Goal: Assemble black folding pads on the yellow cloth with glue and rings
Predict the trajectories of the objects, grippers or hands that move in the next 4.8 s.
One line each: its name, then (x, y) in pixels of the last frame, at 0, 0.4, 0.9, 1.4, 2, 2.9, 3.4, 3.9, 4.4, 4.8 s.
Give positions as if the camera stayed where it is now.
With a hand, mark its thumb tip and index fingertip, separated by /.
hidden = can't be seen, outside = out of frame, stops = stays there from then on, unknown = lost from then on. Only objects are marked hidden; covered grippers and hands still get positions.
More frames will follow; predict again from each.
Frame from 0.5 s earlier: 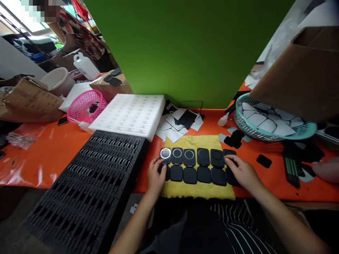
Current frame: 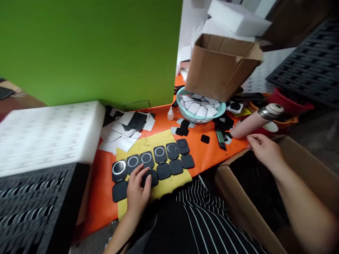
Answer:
black square cover sheet: (138, 121) (138, 121) (138, 121) (138, 121) (138, 121) (138, 122) (156, 158) (188, 126) (159, 176) (159, 159)
black square cover sheet: (133, 125) (133, 125) (133, 125) (133, 125) (133, 125) (138, 127) (158, 161) (144, 131) stops
left hand: (149, 176)/(148, 168) (154, 174)/(154, 165) (129, 184)/(128, 174) (121, 177)/(119, 168) (104, 171)/(101, 159) (137, 126)/(131, 123) (150, 151)/(150, 152) (147, 137)/(143, 131) (137, 181)/(150, 178) (123, 187)/(108, 180)
right hand: (248, 138)/(245, 138) (227, 140)/(221, 139) (178, 140)/(175, 139) unknown

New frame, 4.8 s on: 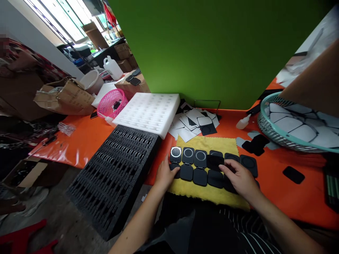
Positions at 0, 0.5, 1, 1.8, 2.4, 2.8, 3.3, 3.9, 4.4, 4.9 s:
black folding pad with silver ring: (175, 162) (194, 171) (211, 180) (212, 180) (213, 180) (212, 180) (212, 182) (212, 180) (204, 185) (171, 160)
black square cover sheet: (215, 162) (213, 160) (210, 165) (210, 165) (211, 165) (210, 166) (210, 167) (209, 166) (204, 172) hidden
left hand: (177, 167)/(169, 155) (196, 178)/(196, 164) (212, 185)/(207, 166) (213, 186)/(209, 166) (213, 186)/(209, 166) (214, 186)/(210, 166) (213, 187)/(209, 167) (213, 178)/(208, 165) (205, 175)/(205, 171) (172, 161)/(174, 159)
right hand: (221, 165)/(222, 167) (219, 162)/(221, 165) (216, 167)/(218, 169) (216, 167)/(217, 169) (217, 166)/(219, 170) (217, 166)/(219, 171) (216, 168)/(220, 173) (214, 167)/(219, 172) (208, 161)/(206, 167) (215, 170)/(211, 174)

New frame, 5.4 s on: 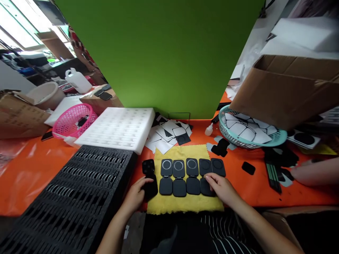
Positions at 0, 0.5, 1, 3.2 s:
black folding pad with silver ring: (150, 178) (151, 172) stops
left hand: (143, 192)/(152, 181) (145, 181)/(151, 176) (150, 178)/(148, 168) (148, 180)/(147, 171)
right hand: (207, 176)/(203, 179) (209, 174)/(206, 174) (227, 167)/(225, 163) (174, 135)/(173, 132)

